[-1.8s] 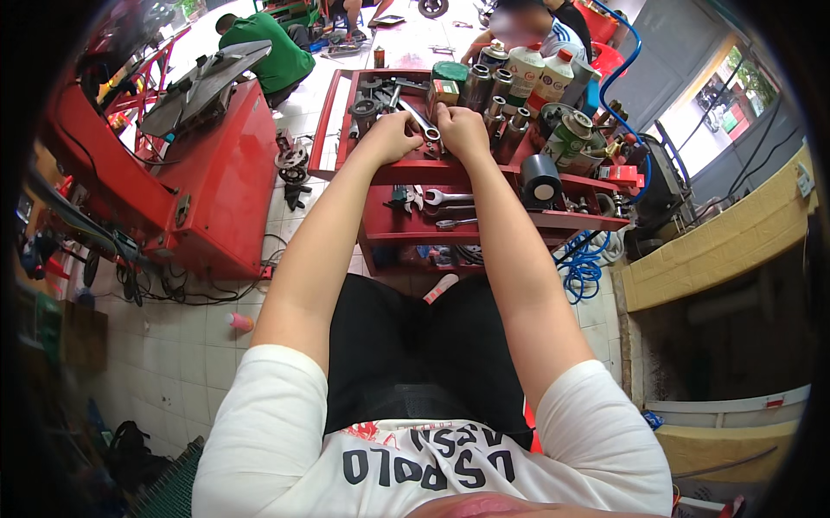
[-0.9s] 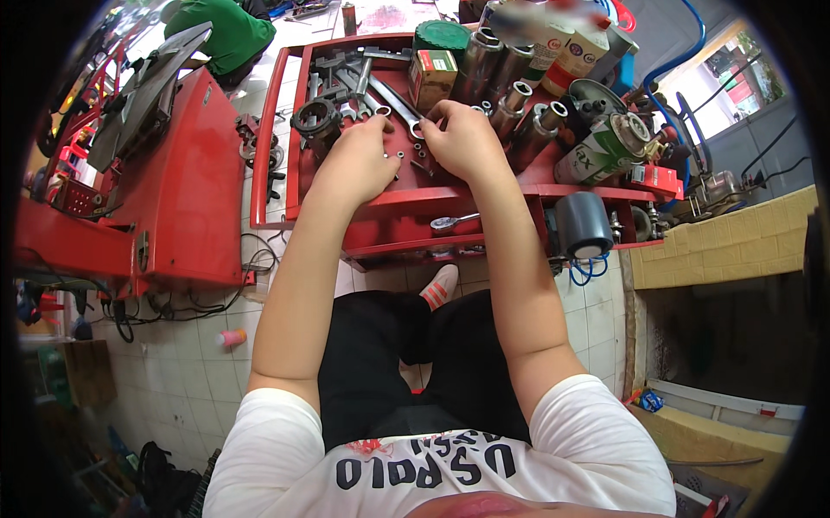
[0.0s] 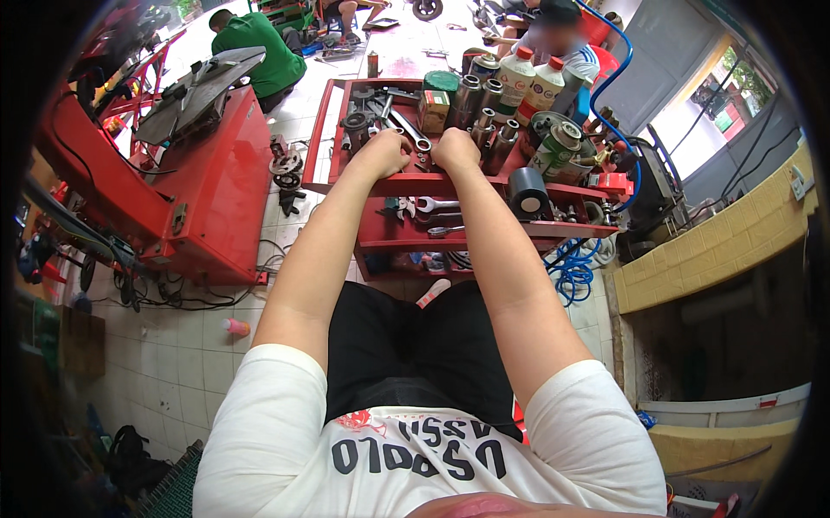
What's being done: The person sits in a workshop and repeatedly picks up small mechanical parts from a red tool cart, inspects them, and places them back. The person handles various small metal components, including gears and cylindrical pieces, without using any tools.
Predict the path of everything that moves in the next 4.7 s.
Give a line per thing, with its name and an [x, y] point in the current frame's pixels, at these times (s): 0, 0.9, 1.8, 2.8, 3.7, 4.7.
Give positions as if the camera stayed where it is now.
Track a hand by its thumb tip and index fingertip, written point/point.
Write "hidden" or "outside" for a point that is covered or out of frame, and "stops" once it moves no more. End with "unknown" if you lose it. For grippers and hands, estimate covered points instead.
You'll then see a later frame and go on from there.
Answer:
left hand: [408, 160]/[409, 152] [416, 151]/[418, 145] [405, 131]/[408, 124] [380, 234]/[383, 203] [364, 228]/[358, 207] [365, 143]/[350, 113]
right hand: [436, 148]/[446, 143] [430, 145]/[445, 144] [418, 121]/[426, 121] [444, 242]/[447, 219] [440, 228]/[445, 212] [409, 152]/[422, 149]

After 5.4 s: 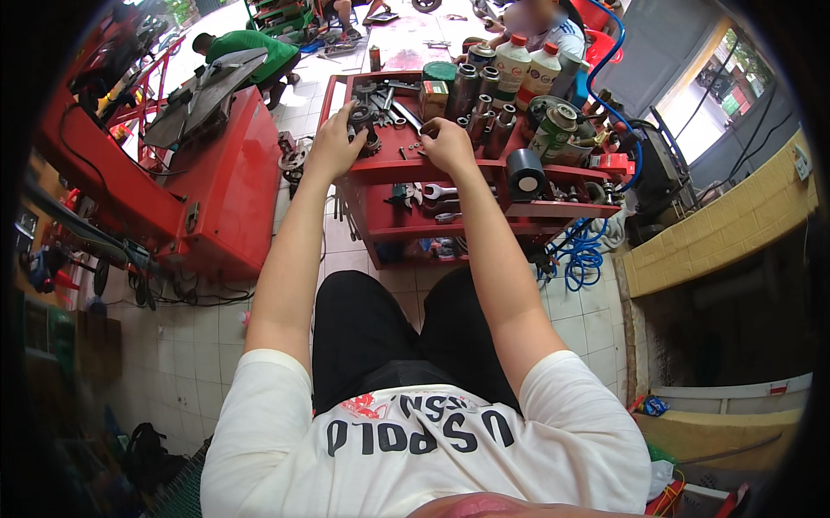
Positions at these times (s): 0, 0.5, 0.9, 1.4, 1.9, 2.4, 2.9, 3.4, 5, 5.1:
small metal bolt: [402, 153] [402, 153] [402, 153] [404, 139] [407, 127] [407, 127] [410, 126] [411, 127] [410, 123] [411, 120]
left hand: [366, 131]/[351, 102] [366, 137]/[347, 102] [366, 128]/[345, 94] [388, 147]/[405, 146] [401, 129]/[402, 125] [412, 133]/[411, 130] [412, 133]/[408, 132] [411, 131]/[412, 131] [407, 124]/[406, 123] [409, 125]/[406, 123]
right hand: [422, 136]/[425, 130] [415, 134]/[417, 130] [415, 147]/[417, 139] [419, 122]/[425, 119] [416, 113]/[422, 111] [412, 121]/[418, 114] [416, 123]/[417, 115] [411, 122]/[417, 120] [422, 99]/[422, 110] [417, 108]/[421, 119]

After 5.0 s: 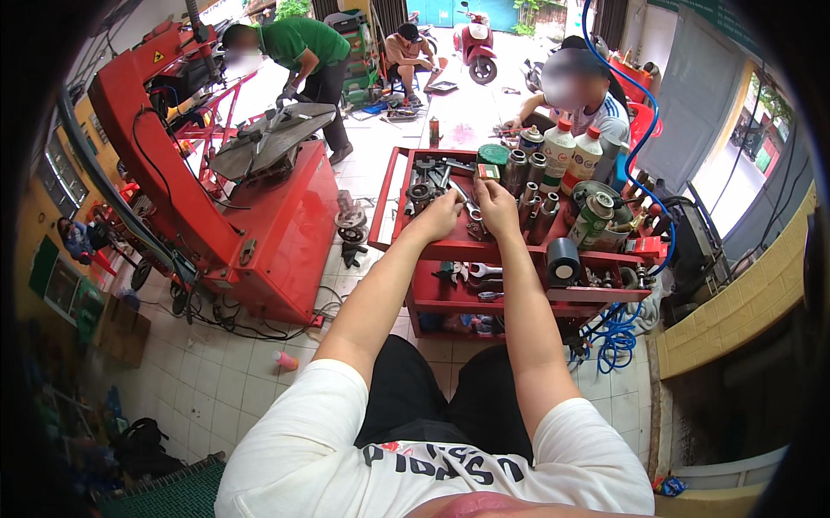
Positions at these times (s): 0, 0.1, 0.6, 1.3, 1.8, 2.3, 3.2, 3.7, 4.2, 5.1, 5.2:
small metal bolt: [464, 202] [466, 200] [468, 201] [463, 196] [462, 195] [461, 192] [468, 189] [415, 185] hidden hidden hidden
left hand: [462, 204]/[460, 202] [463, 204]/[461, 202] [464, 202]/[463, 201] [461, 203]/[459, 196] [460, 202]/[458, 192] [461, 198]/[460, 187] [464, 198]/[460, 185] [416, 188]/[412, 177] [417, 191]/[415, 183] [410, 195]/[411, 183] [409, 194]/[411, 183]
right hand: [477, 181]/[476, 191] [471, 189]/[475, 200] [480, 184]/[481, 197] [475, 185]/[472, 189] [473, 185]/[472, 190] [464, 195]/[467, 194] [473, 185]/[470, 196] [476, 200]/[480, 199] [469, 223]/[473, 216] [458, 190]/[460, 183] [444, 181]/[444, 174]

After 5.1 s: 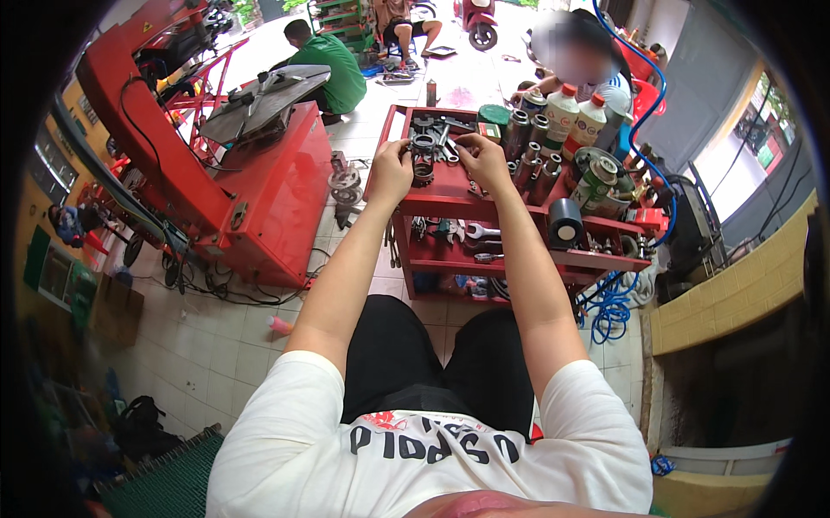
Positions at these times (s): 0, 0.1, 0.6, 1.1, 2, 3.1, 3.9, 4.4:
right hand: [457, 148]/[458, 142] [442, 139]/[442, 132] [422, 144]/[418, 139] [420, 144]/[416, 140] [421, 147]/[417, 143] [421, 146]/[418, 143] [417, 166]/[412, 147] [418, 159]/[413, 146]

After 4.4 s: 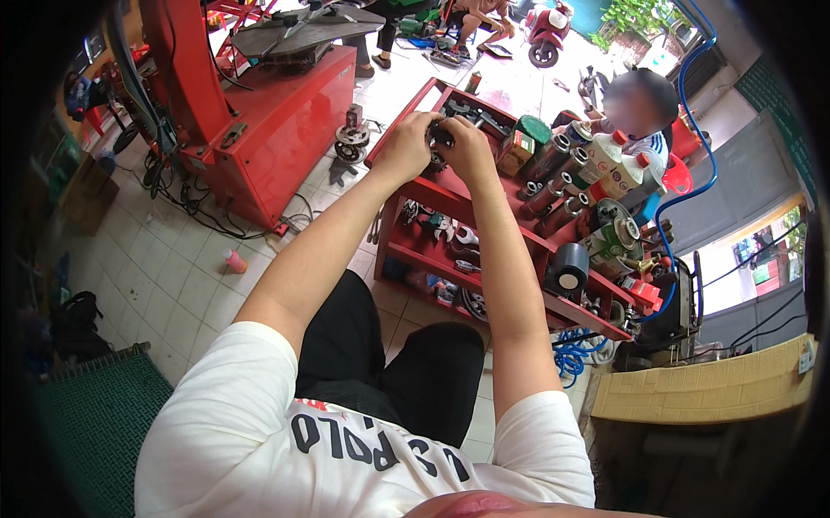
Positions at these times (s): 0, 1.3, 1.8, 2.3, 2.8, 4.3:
dark cylindrical metal housing: [440, 137] [453, 133] [460, 140] [458, 136] stops
left hand: [426, 136]/[438, 116] [438, 140]/[444, 123] [446, 143]/[453, 129] [450, 144]/[449, 133] [443, 142]/[442, 133] [440, 139]/[438, 128]
right hand: [440, 142]/[440, 127] [441, 159]/[448, 156] [445, 160]/[453, 167] [450, 156]/[459, 159] [444, 158]/[453, 165] [442, 160]/[447, 160]

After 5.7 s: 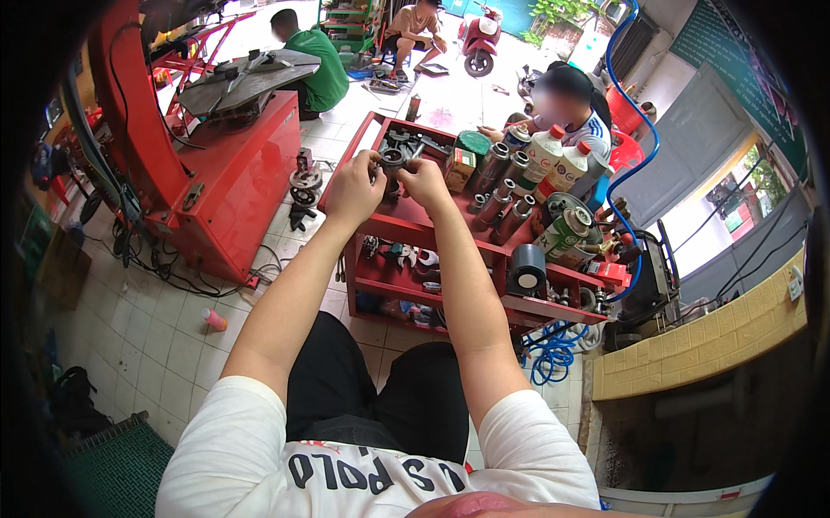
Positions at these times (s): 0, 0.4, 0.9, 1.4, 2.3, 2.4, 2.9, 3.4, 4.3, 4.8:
right hand: [395, 173]/[398, 177] [393, 183]/[390, 183] [393, 188]/[386, 181] [396, 189]/[394, 184] [391, 201]/[390, 189] [389, 200]/[390, 188] [386, 197]/[389, 186] stops

